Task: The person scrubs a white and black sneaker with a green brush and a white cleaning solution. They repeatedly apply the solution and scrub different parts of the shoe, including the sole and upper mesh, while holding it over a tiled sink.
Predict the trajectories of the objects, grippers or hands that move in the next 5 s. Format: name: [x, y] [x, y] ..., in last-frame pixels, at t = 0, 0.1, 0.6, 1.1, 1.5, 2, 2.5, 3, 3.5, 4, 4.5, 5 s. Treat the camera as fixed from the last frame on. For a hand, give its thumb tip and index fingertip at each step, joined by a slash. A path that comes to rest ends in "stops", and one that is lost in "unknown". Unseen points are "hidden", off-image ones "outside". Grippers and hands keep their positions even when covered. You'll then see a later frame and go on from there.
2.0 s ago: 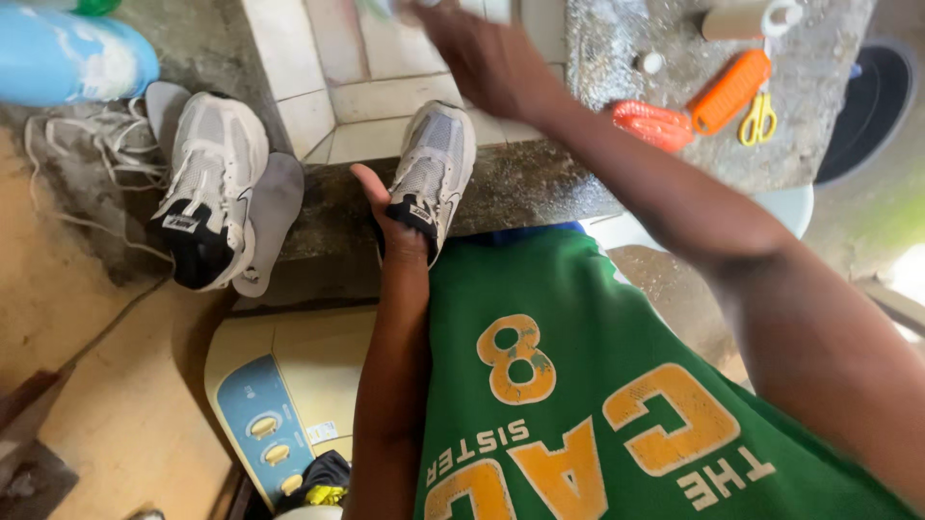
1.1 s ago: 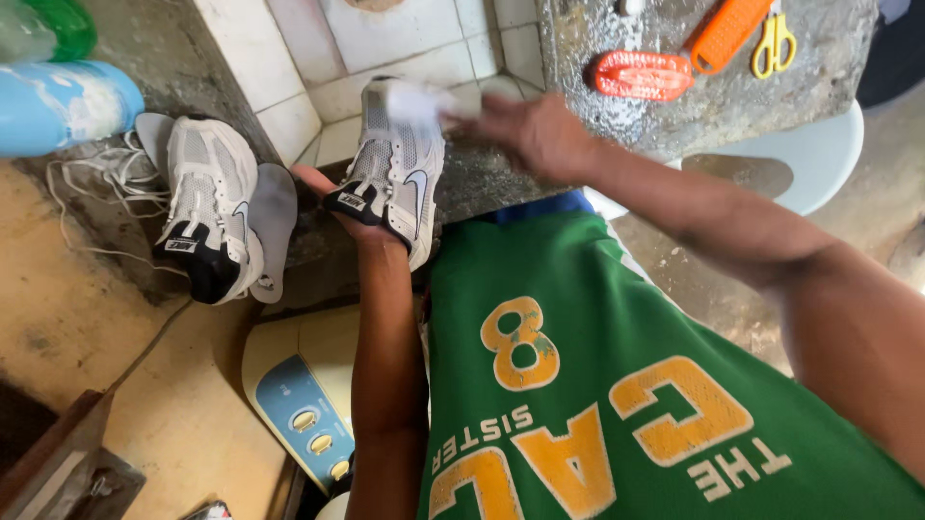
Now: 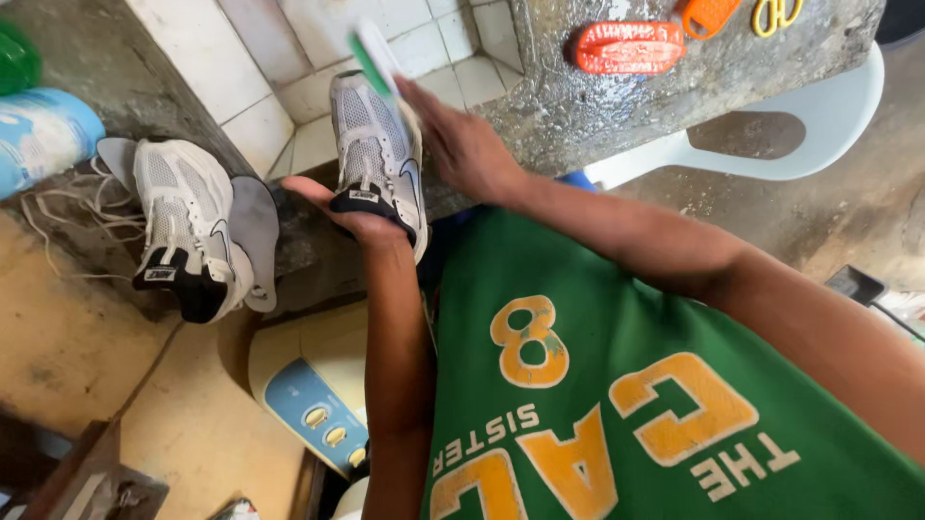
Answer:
white and black sneaker: [379, 162] [382, 165] [378, 173] [366, 209] [364, 216] [361, 220] [353, 234] [356, 228] [357, 227] [356, 226] [345, 222] [347, 208]
green and white brush: [379, 65] [428, 137] [352, 64] [398, 42] [433, 25] [395, 128] [358, 226] [382, 203] [395, 190] [393, 204] [368, 210] [406, 127]
left hand: [297, 188]/[367, 124] [296, 184]/[367, 124] [297, 187]/[371, 129] [273, 212]/[342, 141] [286, 214]/[342, 152] [301, 233]/[335, 185] [393, 219]/[426, 206] [400, 214]/[434, 204] [398, 203]/[434, 193] [398, 202]/[433, 191] [397, 205]/[433, 196] [404, 211]/[424, 205]
right hand: [436, 149]/[414, 94] [458, 175]/[432, 123] [409, 129]/[382, 74] outside/[446, 30] [455, 54]/[439, 14] unknown

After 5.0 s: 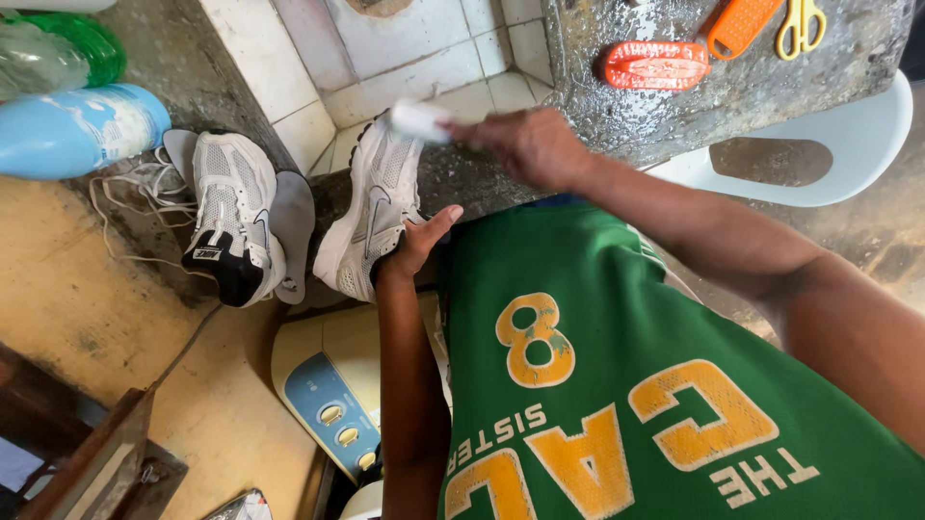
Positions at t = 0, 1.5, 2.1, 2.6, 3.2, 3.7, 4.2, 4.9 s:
white and black sneaker: [371, 207] [406, 170] [402, 175] [374, 137] [331, 162] [329, 168] [384, 157] [422, 221]
green and white brush: [428, 123] [442, 135] [376, 39] [356, 122] [404, 70] [381, 188] [377, 206] [371, 229]
left hand: [426, 210]/[446, 204] [327, 185]/[402, 135] [318, 196]/[389, 131] [283, 170]/[350, 95] [418, 154]/[399, 98] [449, 188]/[422, 140] [467, 221]/[420, 171] [453, 274]/[448, 235]
right hand: [484, 152]/[437, 130] [481, 163]/[458, 113] [437, 118]/[412, 64] [439, 161]/[395, 130] [473, 103]/[436, 64] [470, 197]/[415, 174] outside [455, 187]/[389, 193]

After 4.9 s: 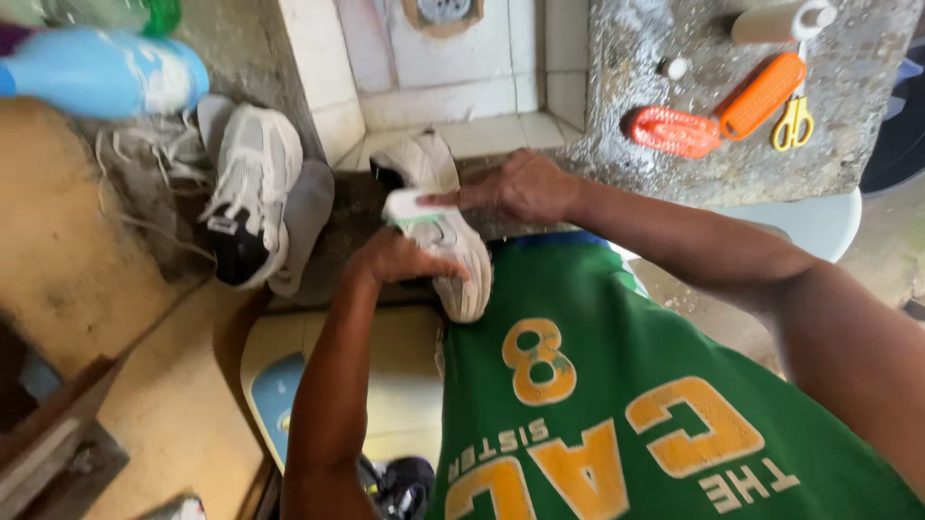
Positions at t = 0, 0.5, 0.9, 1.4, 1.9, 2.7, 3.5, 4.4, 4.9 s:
white and black sneaker: [438, 228] [414, 206] [427, 119] [486, 120] [546, 113] [610, 172] [629, 165] [637, 144] [645, 136]
green and white brush: [421, 208] [544, 108] [607, 145] [662, 183] stops
small white squeeze bottle: [781, 23] [781, 23] [781, 23] [781, 23] [813, 20] [783, 81] outside outside [917, 51]
left hand: [460, 281]/[458, 246] [449, 247]/[400, 241] [445, 184]/[421, 144] [436, 89]/[430, 135] [529, 141]/[521, 84] [597, 140]/[620, 79] [615, 188]/[635, 131] [621, 179]/[643, 120] [631, 165]/[651, 108]
right hand: [478, 199]/[420, 193] [546, 172]/[540, 118] [591, 196]/[598, 158] [751, 58]/[816, 17] [779, 33]/outside [785, 74]/[757, 74] [892, 43]/[882, 42] [913, 117]/[902, 123] [834, 77]/[847, 58]

